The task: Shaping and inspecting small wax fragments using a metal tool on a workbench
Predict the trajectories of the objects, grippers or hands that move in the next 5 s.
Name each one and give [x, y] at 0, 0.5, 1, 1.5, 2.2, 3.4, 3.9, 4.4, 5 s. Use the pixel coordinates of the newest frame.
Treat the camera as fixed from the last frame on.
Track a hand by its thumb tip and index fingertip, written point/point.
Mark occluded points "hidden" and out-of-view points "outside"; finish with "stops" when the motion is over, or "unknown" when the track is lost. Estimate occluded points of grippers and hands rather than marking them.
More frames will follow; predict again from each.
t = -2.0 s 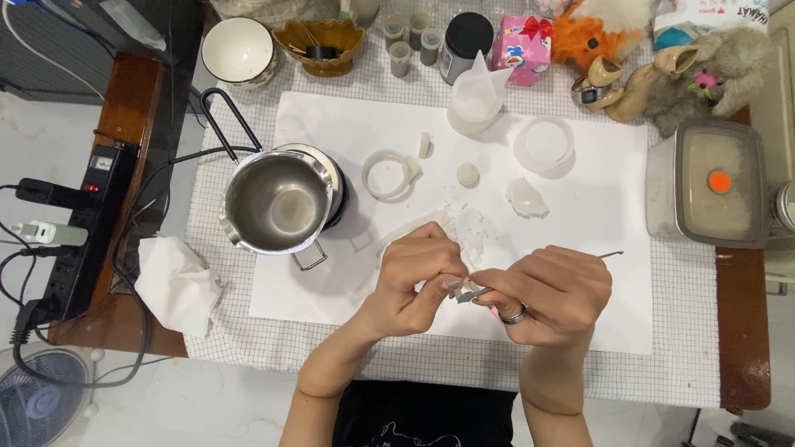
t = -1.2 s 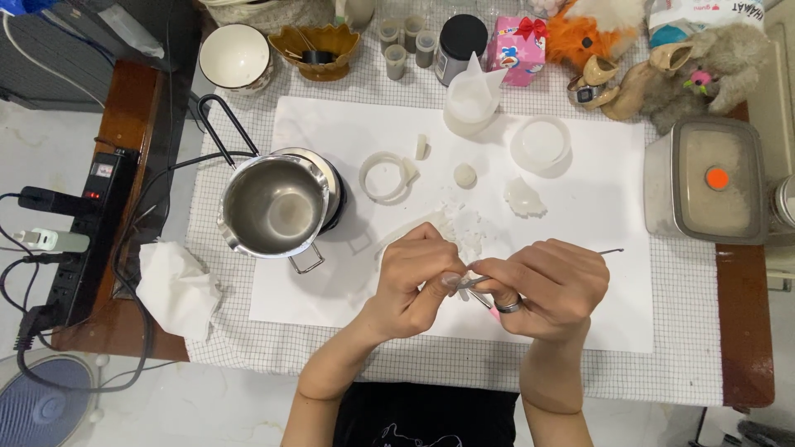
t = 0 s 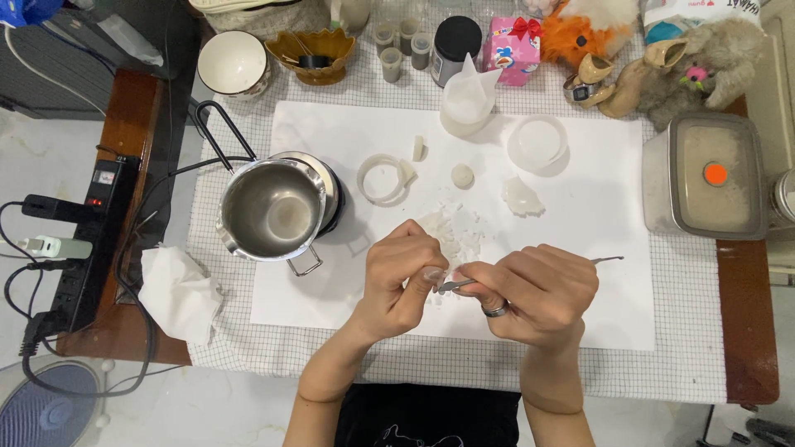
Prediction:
double-ended metal carving tool: [530, 273] [532, 271] [532, 268] [534, 274] [536, 271] [547, 266] [538, 277] [539, 277] [542, 268]
small white wax fragment: [441, 278] [444, 279] [441, 273] [442, 273] [443, 271] [457, 270] [441, 266] [445, 265] [450, 270]
left hand: [437, 265]/[441, 290] [440, 267]/[444, 294] [439, 256]/[434, 288] [439, 255]/[435, 290] [438, 251]/[438, 287] [454, 261]/[447, 299] [435, 254]/[434, 293] [441, 257]/[438, 294] [446, 259]/[441, 297]
right hand: [460, 277]/[464, 273] [468, 273]/[473, 268] [465, 273]/[471, 268] [463, 277]/[468, 275] [463, 275]/[466, 275] [479, 264]/[483, 264] [467, 280]/[473, 278] [472, 280]/[475, 276] [475, 269]/[478, 271]

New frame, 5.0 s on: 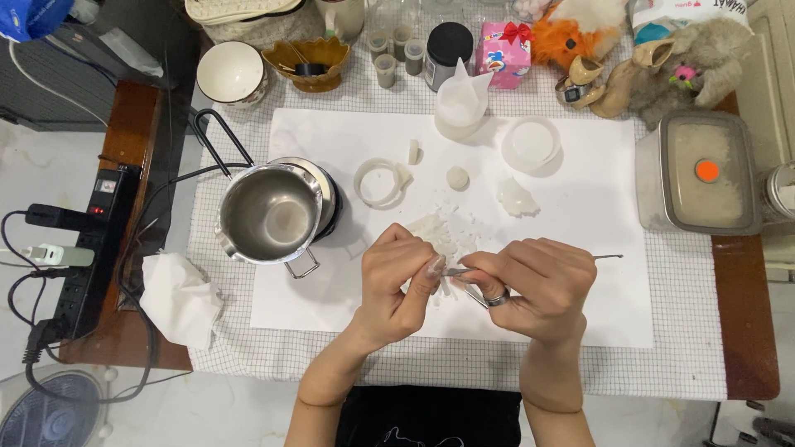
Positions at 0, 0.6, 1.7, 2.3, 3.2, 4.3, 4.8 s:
double-ended metal carving tool: [532, 264] [521, 262] [531, 261] [533, 261] [505, 260] [502, 268] [502, 266]
small white wax fragment: [442, 268] [434, 263] [446, 242] [444, 245] [452, 248] [449, 261] [451, 261]
left hand: [437, 258]/[434, 295] [432, 247]/[430, 287] [461, 265]/[450, 255] [444, 250]/[451, 255] [450, 263]/[464, 241] [450, 264]/[457, 255] [450, 262]/[459, 258]
right hand: [466, 267]/[470, 269] [457, 266]/[464, 271] [470, 246]/[471, 249] [473, 249]/[471, 236] [476, 253]/[461, 230] [473, 266]/[447, 248] [472, 263]/[447, 250]

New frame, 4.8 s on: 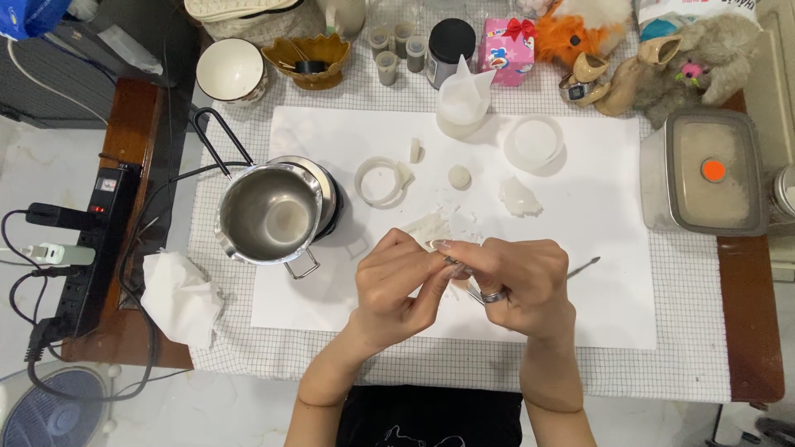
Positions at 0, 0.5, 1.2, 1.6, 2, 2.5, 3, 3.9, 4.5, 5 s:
double-ended metal carving tool: [503, 267] [505, 267] [501, 277] [501, 285] [503, 280] [496, 268] [518, 275] [498, 265] [517, 269] [500, 286]
small white wax fragment: [452, 262] [456, 256] [448, 272] [449, 280] [448, 275] [445, 265] [430, 276] [443, 259] [434, 277] [447, 286]
left hand: [450, 263]/[460, 259] [441, 259]/[455, 241] [452, 279]/[442, 277] [456, 285]/[442, 286] [452, 282]/[441, 287] [444, 272]/[438, 282] [435, 279]/[428, 287] [441, 263]/[442, 274] [442, 282]/[434, 278] [449, 292]/[436, 283]
right hand: [473, 264]/[448, 251] [474, 264]/[458, 232] [474, 275]/[449, 249] [471, 283]/[444, 258] [468, 278]/[450, 264] [455, 269]/[447, 256] [494, 274]/[470, 242] [461, 260]/[453, 249] [494, 262]/[488, 211] [466, 293]/[439, 269]

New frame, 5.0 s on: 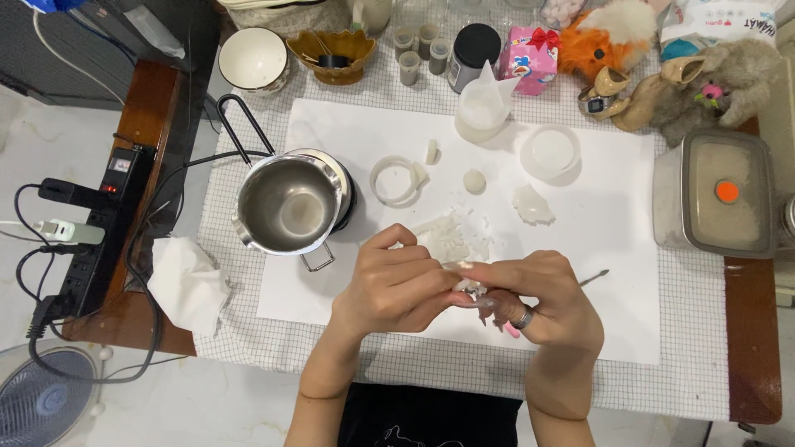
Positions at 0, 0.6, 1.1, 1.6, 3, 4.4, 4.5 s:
double-ended metal carving tool: [522, 292] [521, 298] [518, 286] [524, 296] [517, 312] [508, 302] [507, 299]
small white wax fragment: [470, 288] [462, 296] [459, 279] [464, 291] [458, 310] [451, 293] [451, 291]
left hand: [473, 295]/[458, 285] [460, 291]/[452, 289] [462, 281]/[460, 278] [466, 304]/[465, 306] [461, 312]/[448, 307] [469, 300]/[432, 298] [469, 297]/[430, 297]
right hand: [485, 297]/[461, 271] [482, 300]/[460, 286] [485, 274]/[469, 280] [487, 283]/[471, 298] [477, 310]/[457, 293] [475, 286]/[454, 283] [482, 283]/[455, 282]

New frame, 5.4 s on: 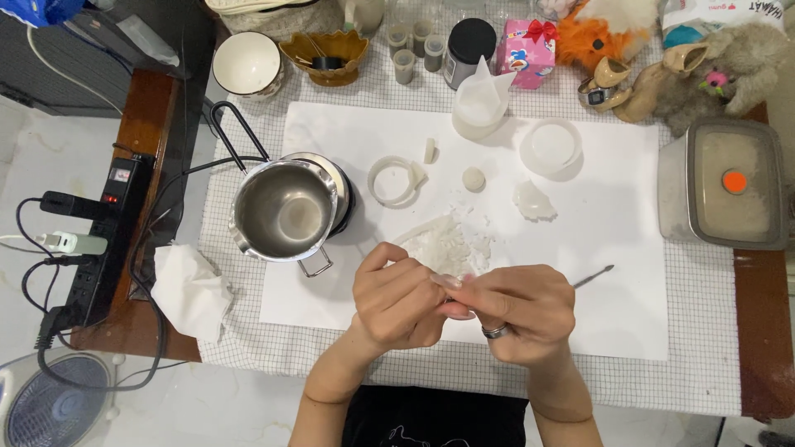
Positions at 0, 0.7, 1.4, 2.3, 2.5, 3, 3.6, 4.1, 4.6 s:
double-ended metal carving tool: [512, 298] [516, 294] [519, 293] [530, 268] [518, 276] [522, 280] [541, 279] [542, 276] [557, 266]
small white wax fragment: [450, 297] [460, 289] [460, 287] [453, 274] [455, 284] [459, 296] [462, 275] [458, 255] [469, 245]
left hand: [466, 304]/[444, 306] [467, 300]/[448, 290] [468, 302]/[447, 287] [468, 280]/[447, 280] [474, 293]/[448, 289] [482, 309]/[448, 299] [474, 285]/[458, 277] [467, 265]/[454, 274] [472, 251]/[466, 243]
right hand: [473, 296]/[455, 295] [479, 282]/[461, 278] [472, 283]/[449, 262] [495, 263]/[477, 240] [478, 280]/[455, 261] [478, 289]/[462, 272] [479, 274]/[466, 258] [479, 248]/[460, 238] [493, 244]/[490, 214]

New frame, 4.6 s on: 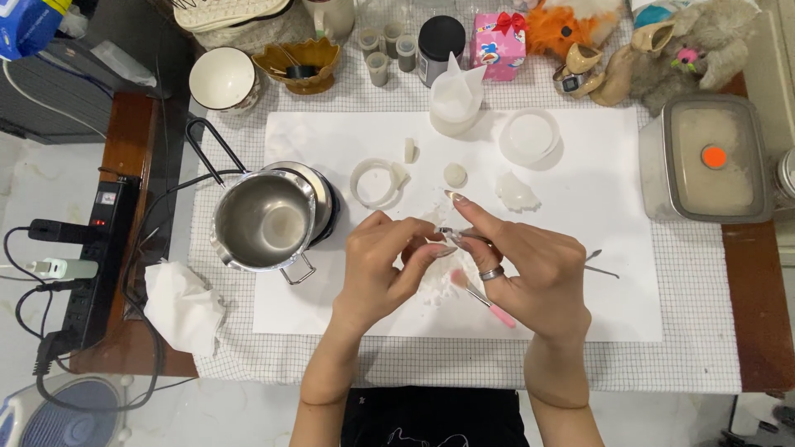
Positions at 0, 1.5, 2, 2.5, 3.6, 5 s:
double-ended metal carving tool: [530, 252] [614, 234] [631, 240] [629, 239] [616, 236] [515, 220]
small white wax fragment: [445, 238] hidden hidden hidden hidden [449, 193]
left hand: [447, 244]/[442, 237] [472, 347]/[470, 286] [470, 286]/[471, 274] [475, 266]/[478, 259] [461, 243]/[463, 235] [429, 185]/[447, 163]
right hand: [468, 235]/[460, 206] [543, 206]/[554, 190] [576, 204]/[578, 190] [562, 206]/[571, 180] [552, 208]/[557, 178] [464, 214]/[453, 208]

